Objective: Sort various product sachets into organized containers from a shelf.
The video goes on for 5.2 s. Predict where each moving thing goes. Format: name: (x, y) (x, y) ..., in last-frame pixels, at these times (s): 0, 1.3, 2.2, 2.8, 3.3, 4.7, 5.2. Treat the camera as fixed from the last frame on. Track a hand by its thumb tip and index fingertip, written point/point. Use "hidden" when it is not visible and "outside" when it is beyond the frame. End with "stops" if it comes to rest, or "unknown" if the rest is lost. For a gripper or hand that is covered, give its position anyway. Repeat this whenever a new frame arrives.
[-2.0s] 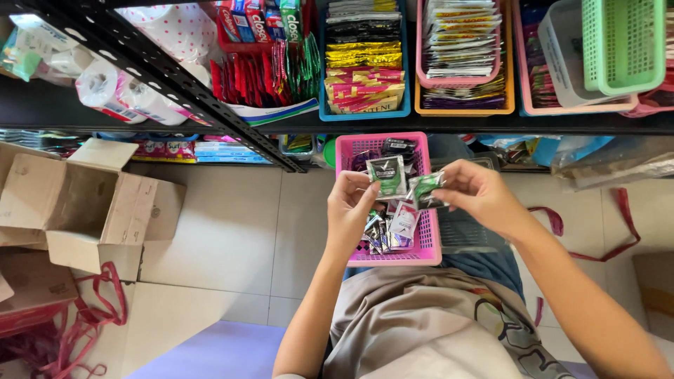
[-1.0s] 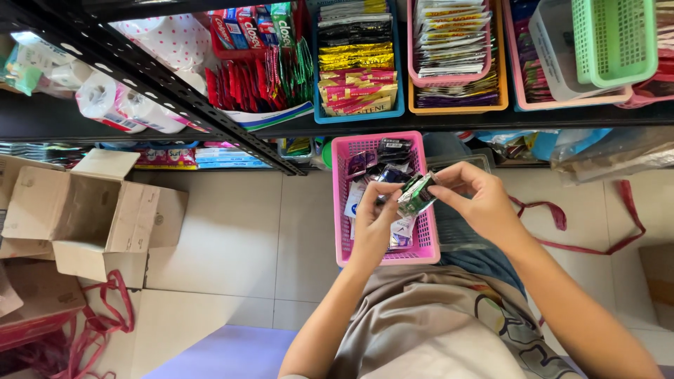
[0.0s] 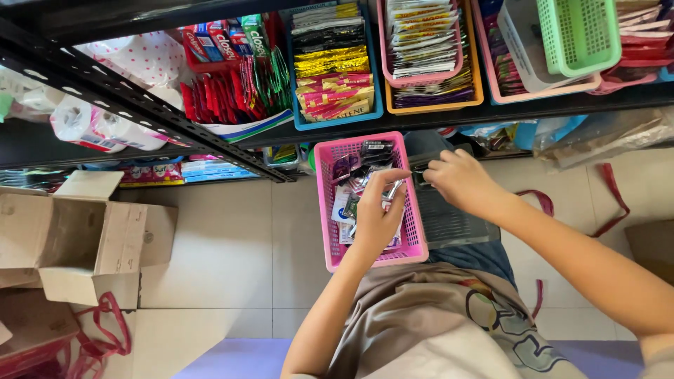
small bunch of silver sachets: hidden hidden hidden (318, 206) (356, 209) hidden hidden
green and black sachet: hidden (357, 207) hidden hidden (394, 164) (414, 172) (420, 163)
left hand: (402, 187)/(403, 172) outside (368, 239)/(356, 221) (314, 207)/(305, 196) (361, 221)/(357, 208) (354, 187)/(354, 173) (363, 189)/(368, 163)
right hand: (436, 185)/(431, 181) (381, 215)/(373, 208) (373, 210)/(356, 201) (368, 214)/(364, 206) (404, 153)/(401, 148) (427, 161)/(425, 155) (433, 153)/(430, 146)

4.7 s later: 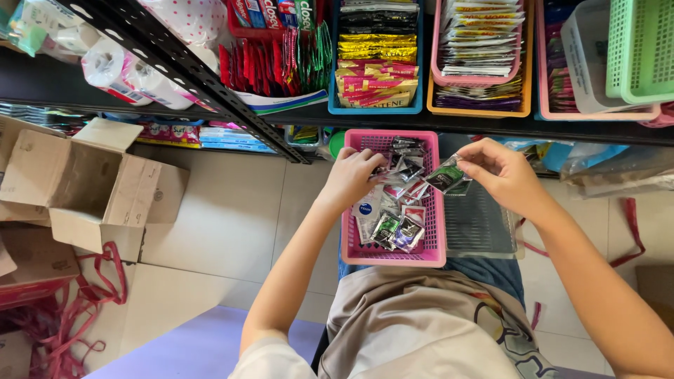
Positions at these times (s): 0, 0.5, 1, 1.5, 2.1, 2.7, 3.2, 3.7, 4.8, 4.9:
green and black sachet: (447, 176) (454, 167) (483, 163) (494, 177) (492, 184) (488, 180) (462, 175) (475, 182) (453, 184) (453, 186)
purple and black sachet: hidden hidden hidden hidden (410, 154) (420, 163) (454, 171) (467, 187) (453, 192) (452, 193)
left hand: (379, 181)/(382, 167) (388, 184)/(398, 159) (407, 168)/(413, 147) (407, 167)/(405, 156) (412, 172)/(414, 148) (431, 181)/(422, 144) (471, 188)/(452, 155) (473, 201)/(468, 159) (440, 190)/(444, 166) (439, 191)/(445, 167)
right hand: (462, 167)/(460, 160) (469, 160)/(467, 152) (506, 156)/(505, 147) (514, 174)/(516, 164) (509, 190)/(509, 173) (510, 184)/(512, 179) (470, 195)/(476, 187) (485, 194)/(489, 174) (468, 189)/(461, 182) (469, 187)/(463, 180)

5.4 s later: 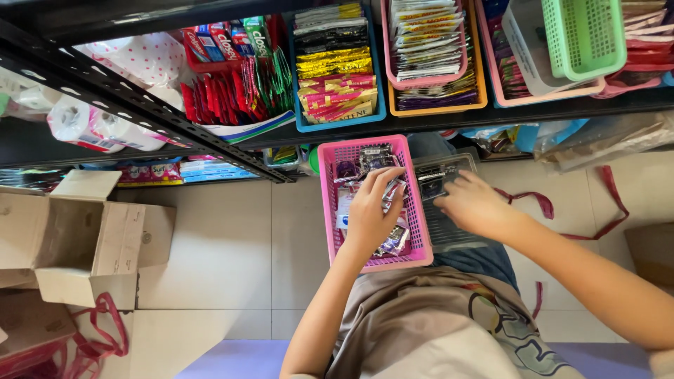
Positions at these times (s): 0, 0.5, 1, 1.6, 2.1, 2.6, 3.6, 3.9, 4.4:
purple and black sachet: hidden hidden hidden hidden (336, 165) (379, 185) (407, 194) (408, 186) (427, 186)
purple and black sachet: hidden hidden hidden hidden (369, 159) (428, 181) (412, 191) (415, 199) (430, 200)
left hand: (402, 189)/(401, 170) (378, 183)/(378, 164) (346, 181)/(343, 164) (337, 187)/(342, 174) (326, 170)/(325, 161) (357, 193)/(360, 188) (392, 193)/(401, 181) (403, 198)/(404, 184) (405, 197)/(402, 180)
right hand: (445, 212)/(440, 204) (445, 212)/(435, 202) (441, 199)/(438, 186) (391, 175)/(385, 167) (388, 169)/(381, 162) (440, 182)/(427, 170) (421, 190)/(418, 175) (425, 195)/(423, 174) (445, 197)/(444, 188)

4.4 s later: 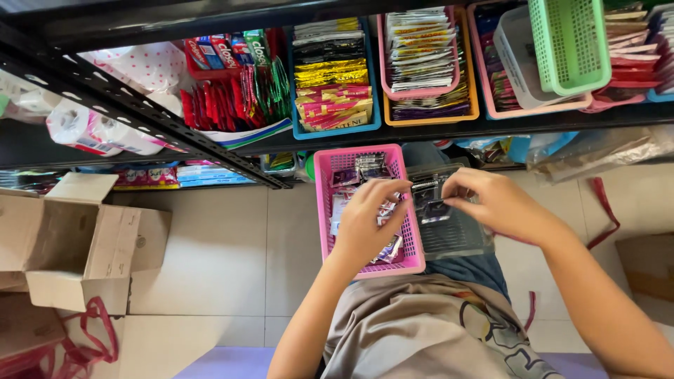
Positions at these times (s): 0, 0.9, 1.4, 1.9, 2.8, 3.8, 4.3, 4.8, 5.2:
purple and black sachet: hidden hidden hidden hidden (392, 173) (416, 194) (414, 195) (438, 198) (429, 197)
purple and black sachet: hidden (358, 175) (358, 175) hidden hidden (372, 187) (408, 190) (433, 192) (428, 191)
left hand: (409, 206)/(406, 189) (322, 243)/(318, 226) (346, 223)/(343, 199) (350, 194)/(352, 173) (345, 180)/(351, 169) (385, 190)/(368, 175) (402, 196)/(399, 180) (422, 203)/(423, 189) (405, 199)/(412, 189)
right hand: (448, 205)/(447, 196) (438, 200)/(441, 185) (450, 203)/(453, 193) (396, 189)/(394, 177) (415, 171)/(412, 167) (433, 206)/(433, 181) (423, 204)/(423, 196) (456, 206)/(455, 196) (442, 208)/(441, 200)

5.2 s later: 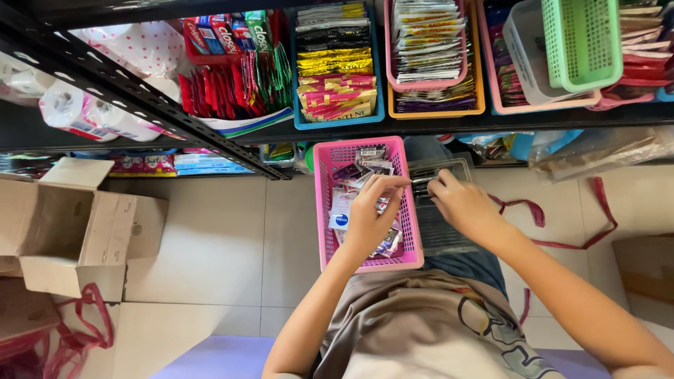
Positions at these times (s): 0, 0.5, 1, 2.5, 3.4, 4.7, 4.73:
purple and black sachet: (345, 173) (345, 173) (345, 173) (326, 173) (329, 168) (384, 187) (384, 187)
left hand: (399, 191)/(406, 181) (401, 193)/(407, 183) (399, 192)/(405, 184) (320, 181)/(315, 171) (327, 184)/(314, 166) (381, 201)/(380, 182) (382, 201)/(381, 182)
right hand: (436, 201)/(434, 193) (443, 196)/(445, 180) (447, 223)/(435, 216) (369, 183)/(360, 175) (377, 171)/(376, 165) (409, 185)/(403, 170) (409, 185)/(403, 171)

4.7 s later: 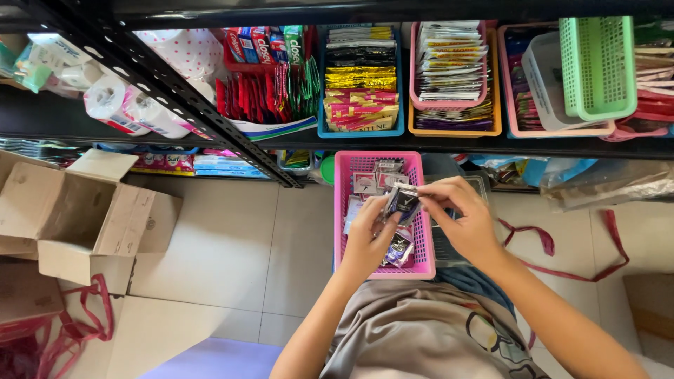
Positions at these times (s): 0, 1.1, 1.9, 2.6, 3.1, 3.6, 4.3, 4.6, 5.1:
purple and black sachet: (401, 202) (438, 208) (441, 206) (441, 206) (441, 206) (441, 206) hidden hidden hidden
dark blue and black sachet: hidden (400, 202) (400, 202) (400, 202) (400, 202) (400, 202) (391, 202) (390, 203) (441, 192)
left hand: (398, 216)/(398, 197) (406, 224)/(412, 210) (401, 221)/(407, 212) (383, 209)/(387, 196) (384, 210)/(395, 185) (377, 180)/(382, 160) (378, 187)/(376, 182) (386, 192)/(380, 173) (387, 194)/(380, 170)
right hand: (425, 202)/(421, 188) (450, 225)/(445, 215) (448, 235)/(446, 224) (454, 247)/(441, 231) unknown

